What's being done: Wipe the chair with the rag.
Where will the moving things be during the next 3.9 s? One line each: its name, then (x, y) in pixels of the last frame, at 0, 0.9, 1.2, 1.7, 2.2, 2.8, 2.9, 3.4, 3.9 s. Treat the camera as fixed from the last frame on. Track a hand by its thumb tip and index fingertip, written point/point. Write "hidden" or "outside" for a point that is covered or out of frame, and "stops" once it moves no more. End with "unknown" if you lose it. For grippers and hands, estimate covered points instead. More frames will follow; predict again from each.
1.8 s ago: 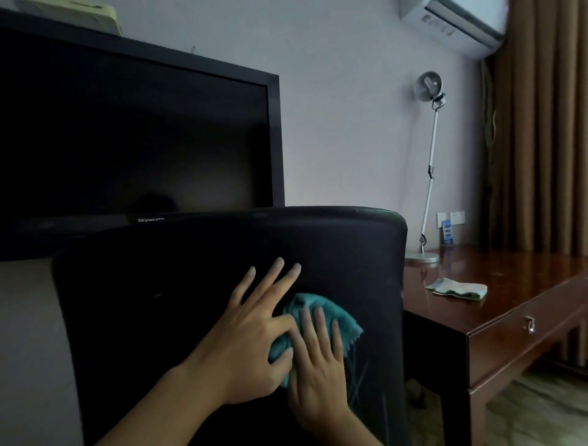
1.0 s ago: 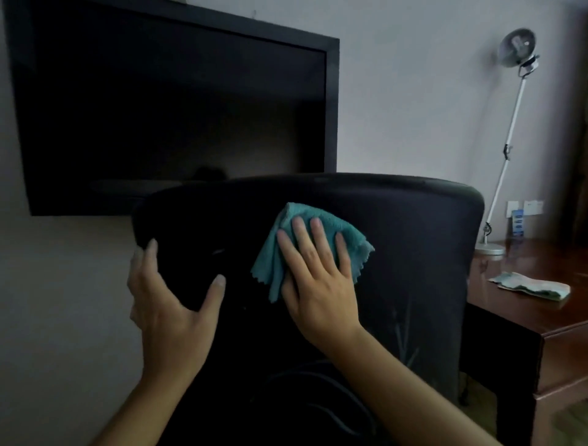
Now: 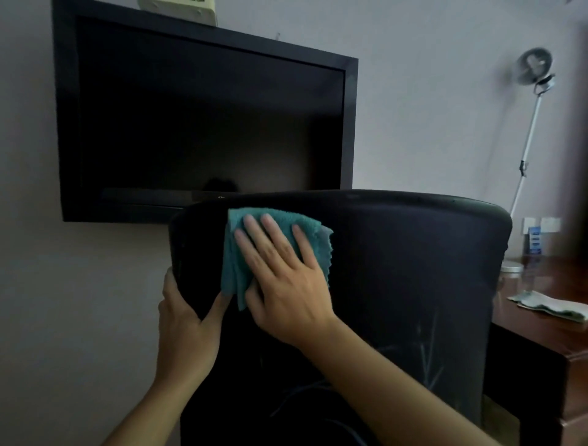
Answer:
teal rag: (274, 250) (274, 284) (251, 317) (195, 270) (217, 245) (223, 282) (210, 384) (285, 313) (346, 275)
left hand: (227, 285)/(174, 261) (229, 286)/(179, 264) (204, 295)/(191, 275) (140, 302)/(184, 296) (168, 315)/(193, 313) (152, 329)/(185, 320) (154, 332)/(186, 326) (212, 349)/(187, 315) (288, 366)/(287, 315)
right hand: (255, 281)/(246, 226) (271, 286)/(259, 248) (248, 328)/(238, 294) (185, 289)/(177, 256) (217, 265)/(205, 231) (212, 312)/(211, 267) (206, 414)/(191, 372) (290, 333)/(270, 301) (348, 297)/(335, 263)

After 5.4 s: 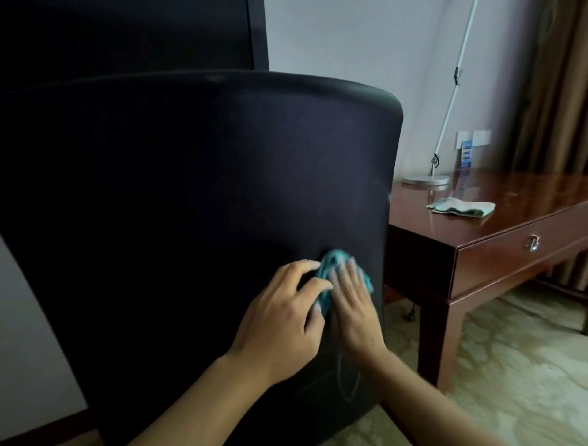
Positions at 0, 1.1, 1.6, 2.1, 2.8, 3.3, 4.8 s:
teal rag: (342, 276) (233, 123) (227, 298) (294, 196) (359, 234) (362, 267) (346, 290)
left hand: (317, 308)/(328, 287) (222, 227)/(218, 208) (195, 334)/(203, 311) (248, 314)/(255, 278) (301, 324)/(301, 308) (298, 324)/(297, 313) (283, 324)/(285, 320)
right hand: (329, 296)/(331, 261) (215, 163)/(214, 107) (215, 334)/(195, 301) (293, 214)/(289, 174) (352, 251)/(369, 223) (355, 278)/(373, 254) (336, 303)/(357, 276)

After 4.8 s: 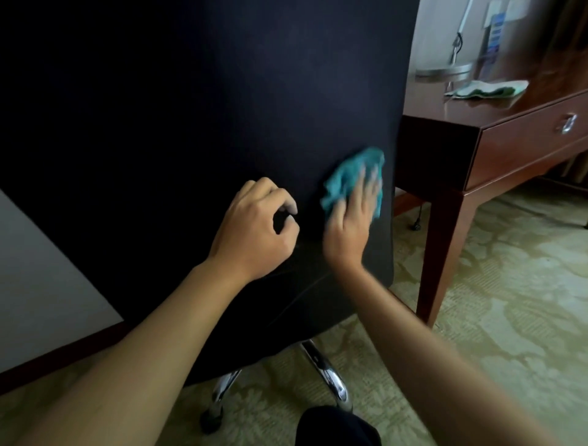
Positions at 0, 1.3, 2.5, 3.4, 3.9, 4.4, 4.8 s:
teal rag: (355, 184) (218, 145) (219, 188) (138, 225) (127, 276) (218, 356) (247, 275)
left hand: (288, 218)/(291, 215) (176, 254)/(189, 256) (187, 301)/(199, 297) (114, 340)/(122, 335) (98, 376)/(108, 371) (134, 376)/(144, 373) (205, 338)/(216, 339)
right hand: (344, 198)/(366, 168) (207, 178)/(185, 127) (216, 215)/(194, 173) (130, 256)/(90, 222) (132, 301)/(88, 273) (227, 377)/(197, 368) (253, 297)/(221, 279)

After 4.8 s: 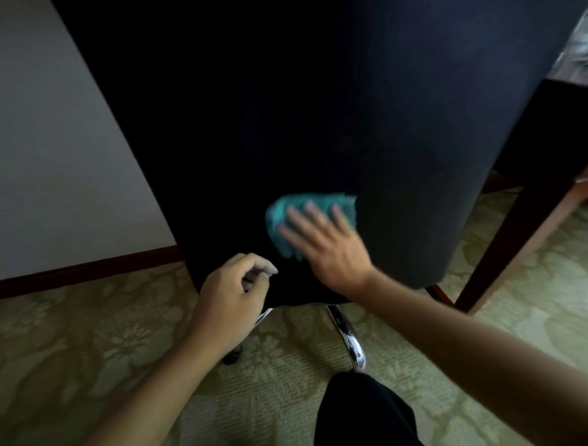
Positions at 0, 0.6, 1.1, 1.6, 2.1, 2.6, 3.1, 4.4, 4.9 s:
teal rag: (309, 221) (373, 239) (447, 255) (435, 227) (323, 260) (308, 132) outside hidden hidden
left hand: (265, 272)/(278, 275) (339, 267)/(351, 272) (362, 279)/(374, 284) (352, 275)/(363, 278) (314, 275)/(321, 258) (269, 137)/(272, 106) outside unknown
right hand: (309, 245)/(283, 219) (364, 261)/(358, 229) (442, 254)/(469, 239) (425, 232)/(449, 216) (302, 287)/(301, 257) (276, 181)/(268, 127) (269, 57)/outside unknown

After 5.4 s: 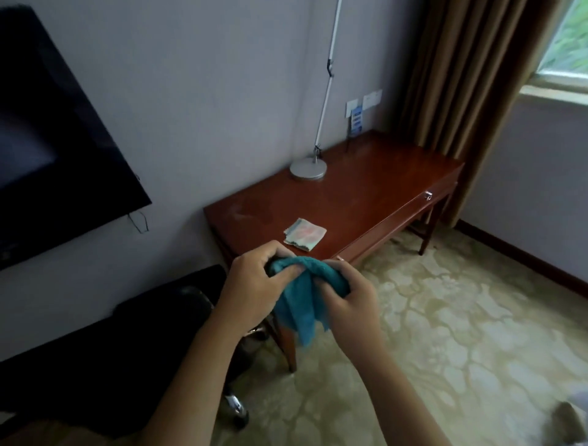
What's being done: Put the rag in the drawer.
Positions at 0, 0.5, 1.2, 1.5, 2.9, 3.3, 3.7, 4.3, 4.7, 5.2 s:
teal rag: (303, 292) (336, 171) (335, 158) (339, 165) (361, 244) (388, 234) (380, 249) (368, 241) (366, 238) (356, 227)
white and pink cloth: (304, 235) (304, 235) (304, 231) (304, 241) (339, 276) (349, 279) (352, 293) (346, 292) (340, 286) (326, 262)
wooden desk drawer: (367, 242) (367, 242) hidden hidden (342, 265) (356, 266) (357, 271) (369, 273) stops
left hand: (304, 266)/(297, 267) (321, 214)/(323, 208) (301, 213)/(302, 217) (303, 227)/(290, 220) (336, 279)/(328, 275) (342, 284)/(331, 287) (344, 299)/(340, 309) (338, 294)/(327, 294) (335, 291)/(324, 293) (363, 306)/(352, 310)
right hand: (318, 279)/(312, 266) (348, 211)/(349, 198) (335, 200)/(330, 203) (338, 207)/(333, 211) (343, 259)/(347, 266) (367, 263)/(368, 268) (374, 272)/(365, 274) (358, 265)/(349, 260) (353, 260)/(344, 254) (369, 304)/(358, 300)

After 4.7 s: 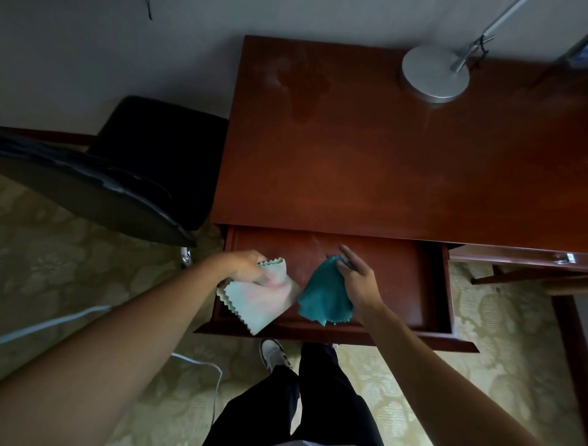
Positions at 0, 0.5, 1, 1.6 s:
teal rag: (325, 294) (333, 260) (333, 260) hidden
white and pink cloth: (260, 296) (270, 252) (270, 252) hidden
wooden desk drawer: (342, 294) (342, 294) (339, 279) (340, 243)
left hand: (271, 282)/(267, 267) (289, 326)/(281, 310) (288, 306)/(268, 307) (297, 230)/(298, 249)
right hand: (337, 263)/(337, 244) (296, 331)/(301, 307) (306, 325)/(320, 324) (355, 260)/(352, 256)

